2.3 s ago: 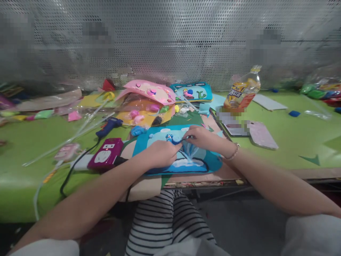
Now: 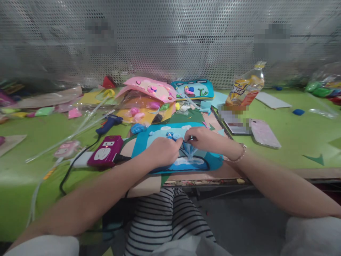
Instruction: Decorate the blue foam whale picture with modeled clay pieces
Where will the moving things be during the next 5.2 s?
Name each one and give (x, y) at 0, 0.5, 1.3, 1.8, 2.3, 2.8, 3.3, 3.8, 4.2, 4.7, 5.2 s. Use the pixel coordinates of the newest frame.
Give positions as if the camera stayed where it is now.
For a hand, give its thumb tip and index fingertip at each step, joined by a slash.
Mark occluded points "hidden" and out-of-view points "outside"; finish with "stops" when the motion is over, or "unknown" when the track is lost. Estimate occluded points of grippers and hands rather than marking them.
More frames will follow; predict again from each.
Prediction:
left hand: (176, 149)/(178, 142) (175, 148)/(179, 143) (175, 151)/(180, 143) (176, 151)/(184, 142) (176, 151)/(181, 146) (176, 151)/(184, 146) (176, 151)/(185, 147) (177, 151)/(185, 147) (174, 152)/(184, 148) (177, 151)/(181, 150) (177, 151)/(180, 149)

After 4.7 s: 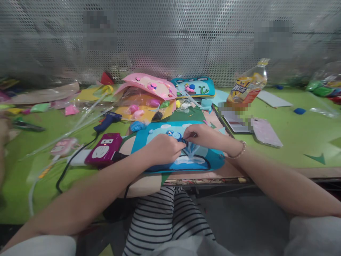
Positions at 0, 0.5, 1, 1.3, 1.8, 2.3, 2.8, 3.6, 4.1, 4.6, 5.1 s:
left hand: (178, 149)/(181, 148) (177, 149)/(181, 147) (178, 149)/(179, 149) (177, 150)/(184, 147) (175, 150)/(185, 147) (176, 150)/(183, 146) (177, 150)/(184, 144) (177, 149)/(185, 141) stops

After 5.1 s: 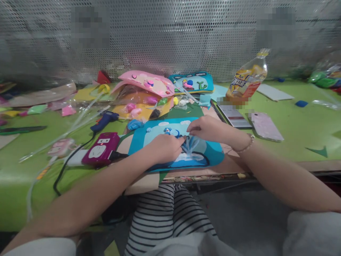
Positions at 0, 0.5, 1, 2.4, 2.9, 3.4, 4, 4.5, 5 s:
pink plastic sculpting tool: hidden hidden hidden hidden hidden hidden (202, 111) (197, 128) (197, 129)
left hand: (179, 146)/(185, 137) (179, 146)/(185, 137) (179, 146)/(187, 136) (177, 145)/(184, 142) (179, 151)/(184, 144) (180, 152)/(184, 147) (183, 168)/(187, 153) (188, 176)/(189, 156) (188, 174)/(190, 156)
right hand: (194, 132)/(189, 136) (189, 136)/(183, 122) (186, 138)/(181, 121) (185, 132)/(180, 125) (186, 129)/(183, 124) (209, 121)/(212, 122) (195, 116)/(200, 115) (190, 129)/(190, 137) (190, 131)/(191, 140)

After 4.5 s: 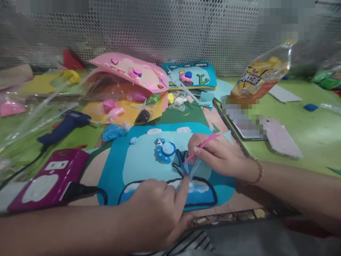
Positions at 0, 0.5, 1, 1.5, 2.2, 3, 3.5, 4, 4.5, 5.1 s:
pink plastic sculpting tool: (202, 146) (202, 147) (202, 149) (207, 144) (205, 149) (209, 162) (213, 163) (208, 155) (207, 155) (207, 158)
right hand: (193, 148)/(192, 159) (192, 150)/(192, 162) (192, 152)/(193, 164) (197, 147)/(196, 159) (193, 153)/(195, 164) (194, 167)/(193, 171) (201, 166)/(197, 172) (194, 158)/(192, 163) (195, 159)/(193, 166) (195, 164)/(195, 171)

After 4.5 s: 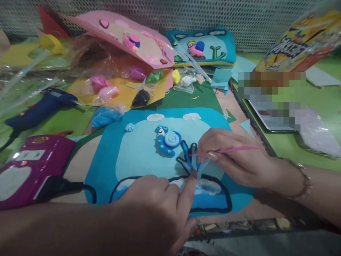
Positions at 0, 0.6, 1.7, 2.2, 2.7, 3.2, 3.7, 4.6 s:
pink plastic sculpting tool: (226, 151) (226, 156) (227, 154) (229, 155) (225, 147) (226, 150) (230, 160) (245, 137)
left hand: (190, 217)/(197, 179) (188, 216)/(194, 180) (190, 215)/(194, 179) (190, 215)/(195, 178) (190, 217)/(195, 181) (189, 215)/(195, 179) (190, 216)/(195, 178) (196, 189)/(190, 152)
right hand: (208, 156)/(205, 164) (209, 162)/(207, 171) (210, 160)/(206, 168) (211, 159)/(207, 168) (207, 151)/(204, 160) (206, 157)/(204, 165) (209, 169)/(206, 174) (226, 140)/(218, 152)

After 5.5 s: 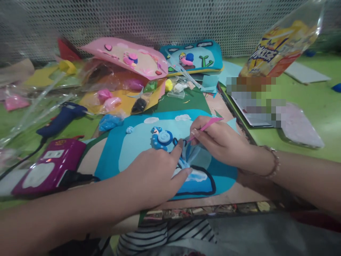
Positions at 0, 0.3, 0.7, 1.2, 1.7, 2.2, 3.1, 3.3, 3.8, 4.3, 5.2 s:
pink plastic sculpting tool: (204, 128) (204, 130) (204, 136) (206, 149) (221, 146) (208, 131) (207, 142) (206, 142) (205, 138) (208, 130) (205, 128)
left hand: (186, 167)/(181, 142) (187, 165)/(181, 141) (185, 165)/(180, 142) (182, 168)/(177, 157) (184, 169)/(185, 146) (186, 166)/(180, 141) (183, 171)/(182, 149) (184, 173)/(182, 150) (183, 176)/(185, 152) (185, 175)/(185, 154) (189, 179)/(185, 146)
right hand: (195, 131)/(194, 140) (194, 134)/(194, 143) (191, 140)/(193, 149) (194, 149)/(190, 156) (207, 148)/(202, 158) (196, 135)/(195, 143) (196, 146)/(196, 157) (195, 147)/(194, 155) (195, 142)/(194, 151) (195, 135)/(194, 144) (196, 133)/(194, 144)

